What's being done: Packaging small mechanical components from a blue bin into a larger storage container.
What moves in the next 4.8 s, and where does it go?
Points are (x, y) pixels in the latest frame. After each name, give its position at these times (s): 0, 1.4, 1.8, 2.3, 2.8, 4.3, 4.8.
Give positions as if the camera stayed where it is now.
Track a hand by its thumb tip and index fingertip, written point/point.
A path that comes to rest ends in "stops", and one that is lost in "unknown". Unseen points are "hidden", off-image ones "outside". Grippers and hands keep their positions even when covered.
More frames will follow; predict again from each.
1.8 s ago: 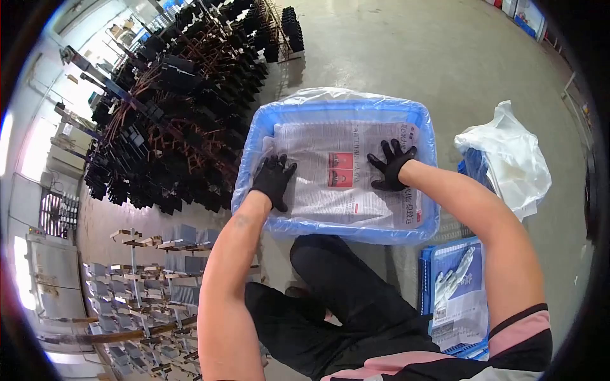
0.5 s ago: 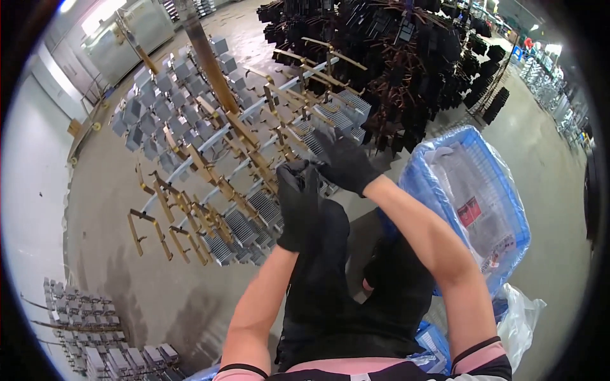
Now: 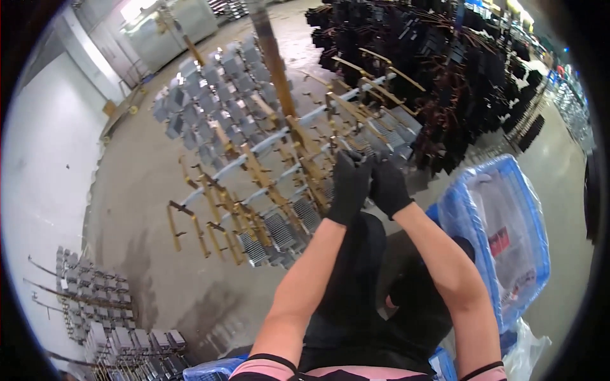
finned aluminum heat sink: (363, 156) (504, 191) (502, 181) (508, 183) hidden hidden (509, 182)
finned aluminum heat sink: hidden (388, 139) (388, 139) (388, 139) (390, 142) (513, 186) (497, 183)
left hand: (366, 157)/(354, 158) (379, 238)/(367, 217) (378, 239)/(370, 216) (392, 240)/(388, 224) (377, 163)/(381, 166) (409, 228)/(407, 215) (412, 231)/(410, 218)
right hand: (368, 181)/(363, 161) (506, 207)/(511, 188) (504, 197)/(505, 181) (507, 204)/(509, 184) (397, 167)/(399, 139) (516, 204)/(526, 183) (497, 202)/(500, 185)

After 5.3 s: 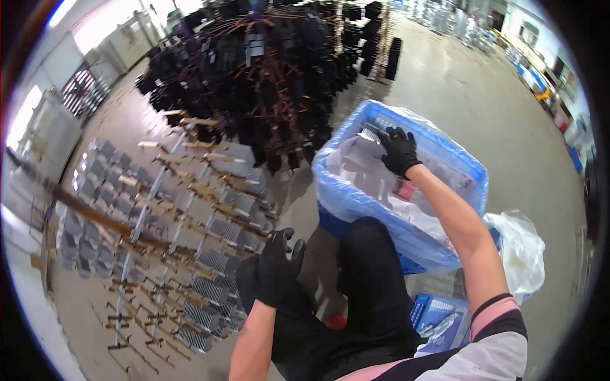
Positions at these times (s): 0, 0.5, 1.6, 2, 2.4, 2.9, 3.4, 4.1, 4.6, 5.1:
finned aluminum heat sink: (238, 159) (243, 156) (365, 129) (362, 148) (361, 149) (359, 153) (357, 158) stops
finned aluminum heat sink: hidden hidden hidden hidden hidden (189, 345) (189, 345) (192, 334) (198, 342) (228, 339)
left hand: (298, 242)/(289, 235) (241, 164)/(247, 164) (290, 246)/(281, 237) (299, 249)/(290, 238) (300, 249)/(292, 237) (268, 273)/(260, 271) (208, 352)/(212, 358) (201, 338)/(199, 339) (202, 343)/(197, 339) (247, 344)/(232, 344)
right hand: (382, 152)/(376, 133) (251, 170)/(239, 147) (379, 146)/(375, 116) (372, 165)/(365, 145) (372, 163)/(365, 147) (331, 169)/(324, 150) (279, 248)/(268, 239) (286, 245)/(275, 236) (285, 244)/(275, 234) (288, 333)/(267, 302)

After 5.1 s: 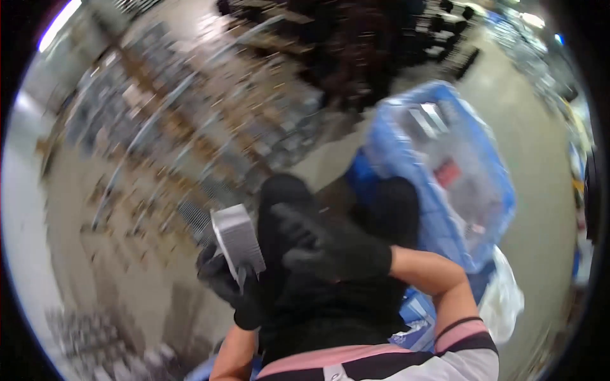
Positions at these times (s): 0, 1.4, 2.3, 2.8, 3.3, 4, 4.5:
finned aluminum heat sink: (238, 242) (403, 131) (412, 128) stops
finned aluminum heat sink: hidden hidden (194, 216) (200, 207) (225, 244) (439, 117) (408, 131)
left hand: (244, 260)/(226, 255) (325, 222)/(320, 217) (197, 221)/(193, 229) (200, 217)/(202, 222) (229, 258)/(217, 257) (318, 215)/(298, 191) (303, 209)/(289, 191)
right hand: (299, 261)/(290, 218) (402, 146)/(405, 119) (316, 182)/(309, 166) (318, 182)/(312, 165) (313, 207)/(306, 190) (440, 144)/(457, 110) (404, 143)/(398, 128)

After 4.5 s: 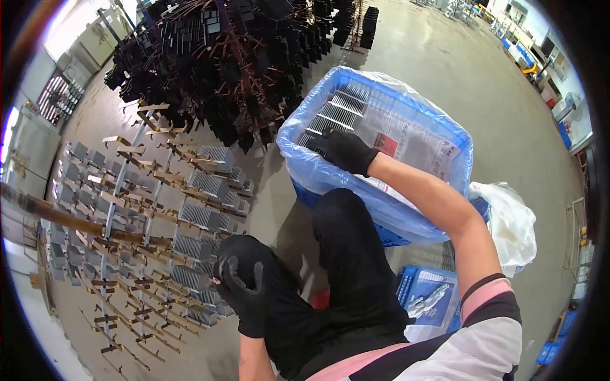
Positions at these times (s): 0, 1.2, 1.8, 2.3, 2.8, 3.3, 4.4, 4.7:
finned aluminum heat sink: (187, 278) (187, 278) (187, 278) (188, 269) (198, 277) (202, 279) (377, 105) (379, 103)
left hand: (256, 265)/(234, 258) (220, 299)/(222, 302) (206, 290)/(208, 297) (195, 275)/(196, 284) (196, 282)/(201, 288) (231, 288)/(214, 295) (267, 252)/(246, 244) (267, 253)/(245, 244)
right hand: (321, 153)/(308, 142) (288, 160)/(275, 150) (256, 227)/(245, 218) (258, 228)/(248, 220) (259, 227)/(248, 216) (240, 301)/(217, 252) (383, 119)/(376, 102) (384, 118)/(377, 102)

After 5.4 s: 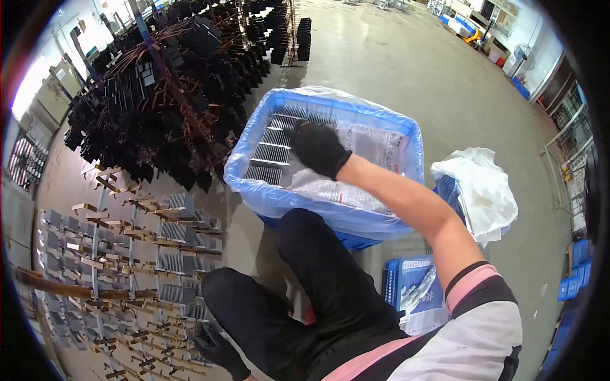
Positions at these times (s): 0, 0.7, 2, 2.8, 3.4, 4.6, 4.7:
finned aluminum heat sink: (177, 284) (177, 284) (179, 277) (182, 284) (227, 219) (316, 138) (317, 137)
left hand: (206, 324)/(206, 325) (218, 330)/(217, 330) (194, 293)/(183, 277) (197, 286)/(195, 299) (250, 280)/(234, 278) (237, 287)/(225, 279) (232, 288)/(222, 281)
right hand: (296, 143)/(290, 133) (255, 254)/(244, 246) (251, 254)/(240, 245) (246, 254)/(234, 243) (261, 237)/(251, 179) (325, 151)/(310, 125) (324, 152)/(309, 127)

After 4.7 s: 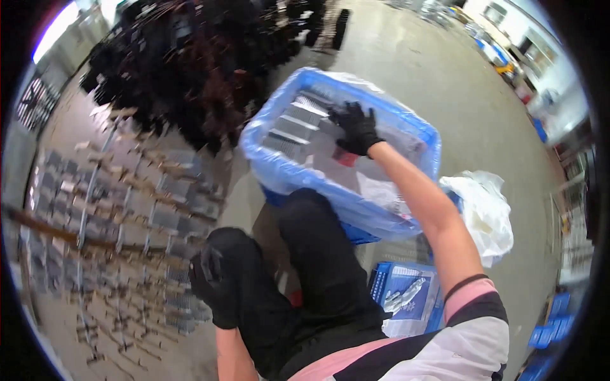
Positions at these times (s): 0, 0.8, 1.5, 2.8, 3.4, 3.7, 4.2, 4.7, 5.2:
finned aluminum heat sink: hidden (175, 212) (170, 211) (333, 133) (331, 131) (329, 129) (337, 129) stops
finned aluminum heat sink: (179, 185) (179, 185) (179, 185) (179, 185) (179, 185) (181, 184) (183, 183) (192, 185) (193, 189)
left hand: (222, 256)/(213, 247) (189, 215)/(181, 225) (181, 222)/(174, 232) (251, 227)/(243, 218) (220, 213)/(216, 206) (195, 198)/(200, 198) (188, 187)/(188, 193) (190, 181)/(199, 183) (188, 192)/(195, 185)
right hand: (340, 138)/(331, 110) (221, 213)/(213, 201) (217, 220)/(208, 203) (346, 141)/(343, 111) (337, 144)/(329, 123) (336, 139)/(334, 111) (335, 137)/(331, 117) (339, 143)/(335, 124) (329, 132)/(326, 112)

